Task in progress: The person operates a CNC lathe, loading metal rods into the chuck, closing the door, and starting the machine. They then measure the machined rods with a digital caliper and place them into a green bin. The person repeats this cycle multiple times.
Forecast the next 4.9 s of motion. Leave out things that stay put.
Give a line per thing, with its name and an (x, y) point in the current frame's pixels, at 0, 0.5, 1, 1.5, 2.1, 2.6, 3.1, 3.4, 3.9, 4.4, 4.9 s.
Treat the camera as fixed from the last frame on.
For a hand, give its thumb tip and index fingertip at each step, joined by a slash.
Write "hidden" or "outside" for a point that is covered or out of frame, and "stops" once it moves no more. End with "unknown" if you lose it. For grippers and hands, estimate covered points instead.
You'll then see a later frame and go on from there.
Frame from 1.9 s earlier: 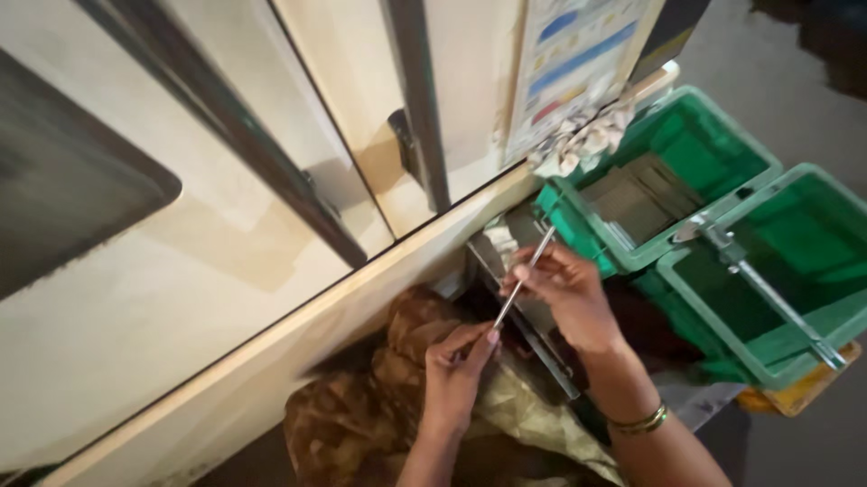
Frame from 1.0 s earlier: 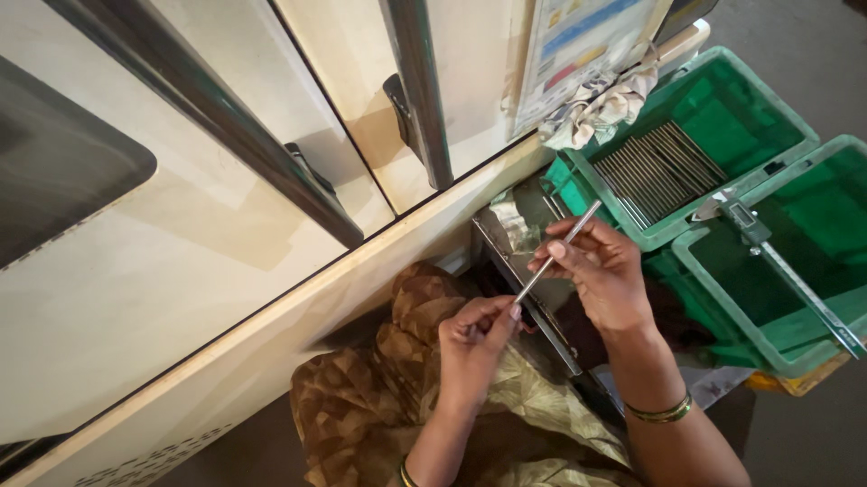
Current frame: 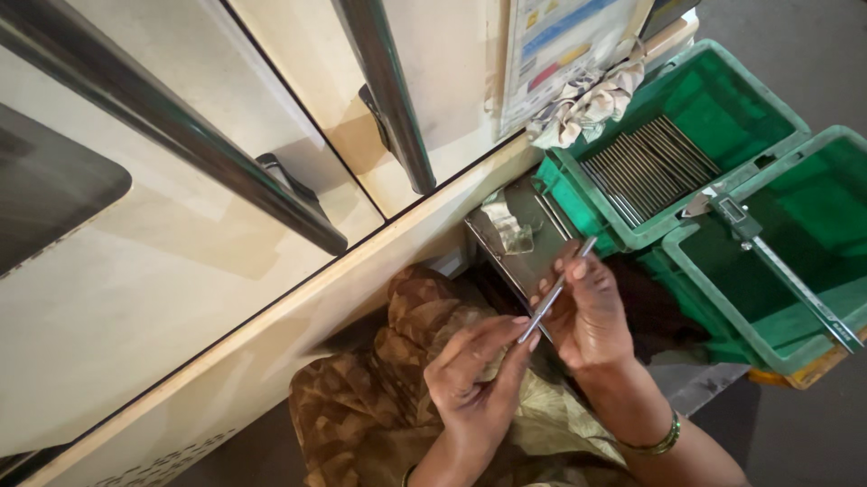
thin steel rod: (557, 289) (536, 306) (563, 291) (571, 295) (539, 305) (492, 320) (482, 336) (496, 350) (498, 366) (494, 358) (491, 352)
digital caliper: (774, 265) (774, 265) (774, 265) (774, 265) (774, 265) (784, 260) (780, 261) (806, 274) (627, 302) (597, 312) (597, 306)
left hand: (530, 339)/(520, 326) (525, 347)/(515, 331) (530, 359)/(525, 342) (538, 362)/(540, 342) (520, 337)/(515, 314) (472, 312)/(482, 301) (467, 307)/(486, 295) (485, 315)/(505, 298) (498, 343)/(512, 318) (505, 360)/(512, 337) (504, 354)/(509, 333)
right hand: (576, 267)/(570, 265) (554, 272)/(536, 290) (576, 268)/(570, 271) (578, 265)/(571, 269) (554, 286)/(545, 292) (768, 206)/(818, 179) (734, 230)/(778, 213) (754, 227)/(809, 223) (587, 335)/(623, 303) (550, 333)/(583, 320) (559, 333)/(597, 242)

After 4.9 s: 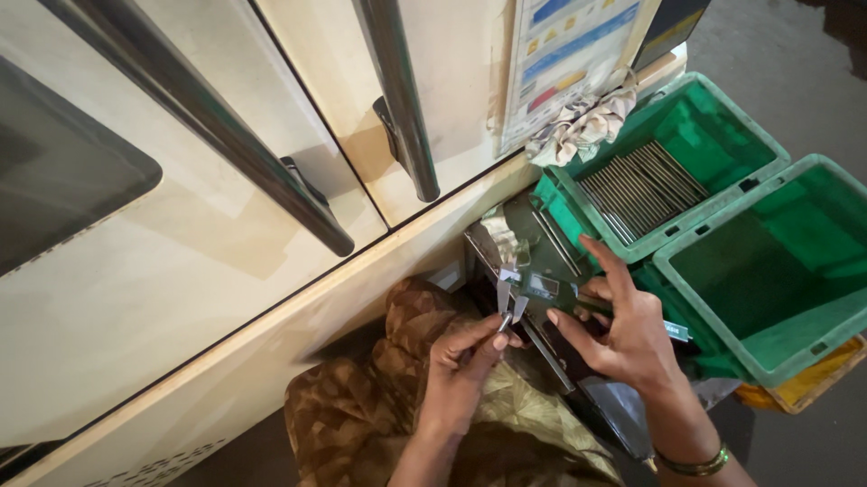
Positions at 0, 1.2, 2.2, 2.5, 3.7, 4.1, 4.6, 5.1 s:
thin steel rod: (493, 337) (458, 350) (450, 345) (450, 345) (460, 287) (471, 274) (454, 265) (476, 267)
digital caliper: (591, 306) (555, 310) (560, 306) (560, 306) (600, 286) (593, 283) (581, 319) (582, 318)
left hand: (505, 339)/(510, 320) (475, 350)/(479, 337) (469, 337)/(467, 324) (468, 335)/(468, 322) (452, 277)/(463, 274) (467, 263)/(477, 261) (446, 250)/(458, 253) (468, 248)/(479, 251)
right hand: (556, 318)/(590, 235) (549, 328)/(553, 302) (545, 319)/(555, 296) (543, 316)/(555, 296) (566, 300)/(590, 277) (564, 299)/(583, 281) (554, 350)/(578, 313) (549, 346)/(578, 312)

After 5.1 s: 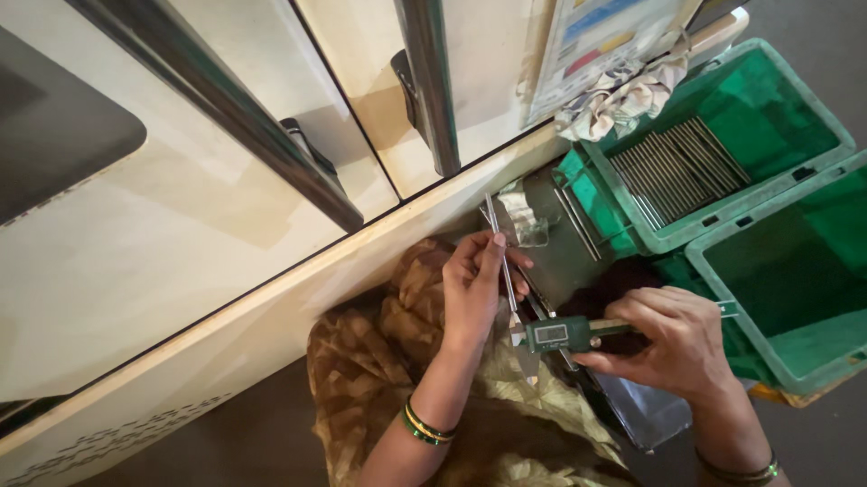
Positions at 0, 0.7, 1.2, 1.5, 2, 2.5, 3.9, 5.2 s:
thin steel rod: (503, 257) (486, 275) (459, 302) (449, 308) (438, 309) (438, 312) (592, 305) hidden
digital caliper: (620, 326) (607, 327) (586, 339) (587, 337) (584, 336) (586, 337) (764, 294) (764, 294)
left hand: (495, 237)/(506, 239) (482, 259)/(492, 252) (454, 287)/(463, 279) (445, 295)/(454, 284) (433, 301)/(444, 287) (432, 303)/(445, 288) (587, 332)/(588, 325) (278, 110)/(217, 105)
right hand: (578, 350)/(614, 316) (570, 372)/(597, 338) (540, 396)/(561, 363) (531, 402)/(551, 367) (523, 402)/(544, 377) (523, 409)/(544, 378) (594, 302)/(581, 303) (630, 170)/(640, 161)

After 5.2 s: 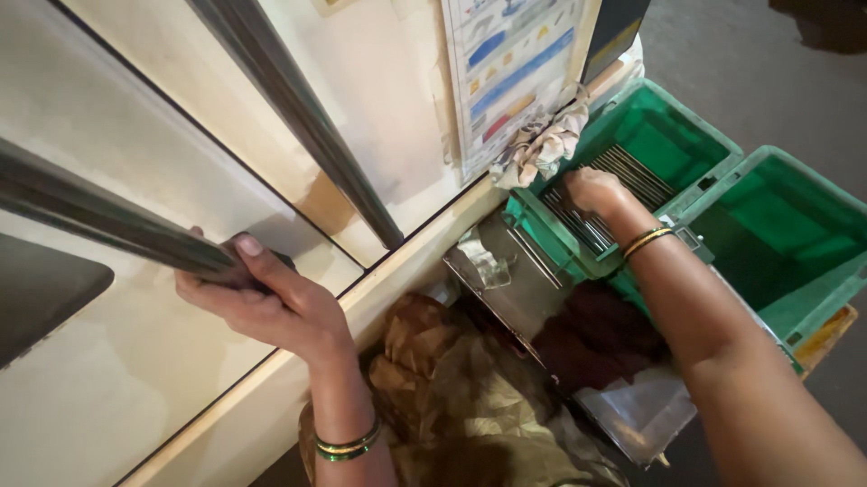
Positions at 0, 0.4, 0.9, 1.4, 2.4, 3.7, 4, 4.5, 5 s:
left hand: (240, 241)/(194, 245) (253, 264)/(180, 281) (250, 298)/(168, 317) (264, 372)/(206, 335) (261, 394)/(164, 354) (267, 348)/(257, 350) (287, 349)/(275, 351) (317, 400)/(305, 408) (300, 387)/(288, 390)
right hand: (560, 204)/(567, 195) (571, 194)/(569, 193) (493, 229)/(493, 216) outside outside (277, 291)/(289, 233) (330, 298)/(339, 288) (354, 346)/(363, 328) (336, 321)/(348, 307)

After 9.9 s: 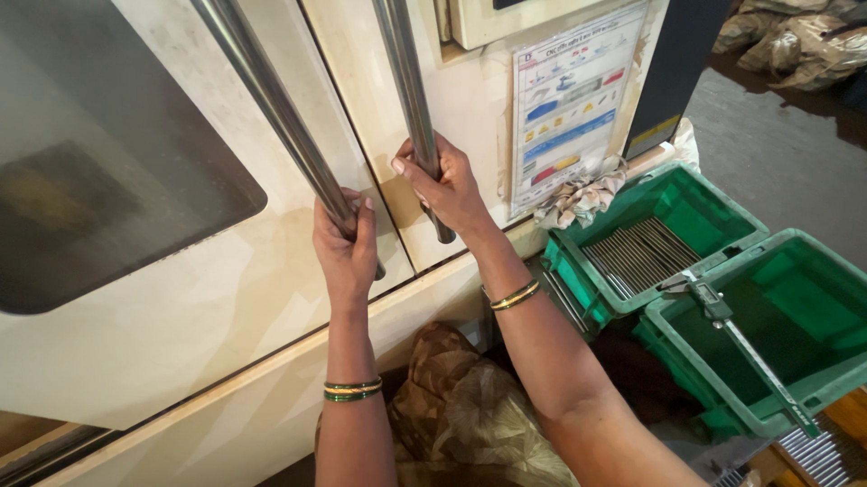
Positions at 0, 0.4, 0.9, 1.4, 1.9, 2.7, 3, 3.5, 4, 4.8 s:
left hand: (367, 201)/(358, 199) (367, 201)/(357, 199) (365, 203)/(357, 202) (368, 200)/(357, 198) (368, 198)/(357, 196) (369, 205)/(358, 203) (368, 211)/(357, 209) (363, 211)/(351, 209) (361, 225)/(350, 224) (360, 221)/(349, 220)
right hand: (396, 164)/(403, 161) (397, 164)/(403, 160) (396, 165)/(403, 162) (399, 163)/(404, 158) (398, 160)/(404, 156) (400, 167)/(406, 162) (400, 174)/(406, 168) (394, 171)/(401, 168) (392, 183)/(400, 182) (391, 179)/(399, 178)

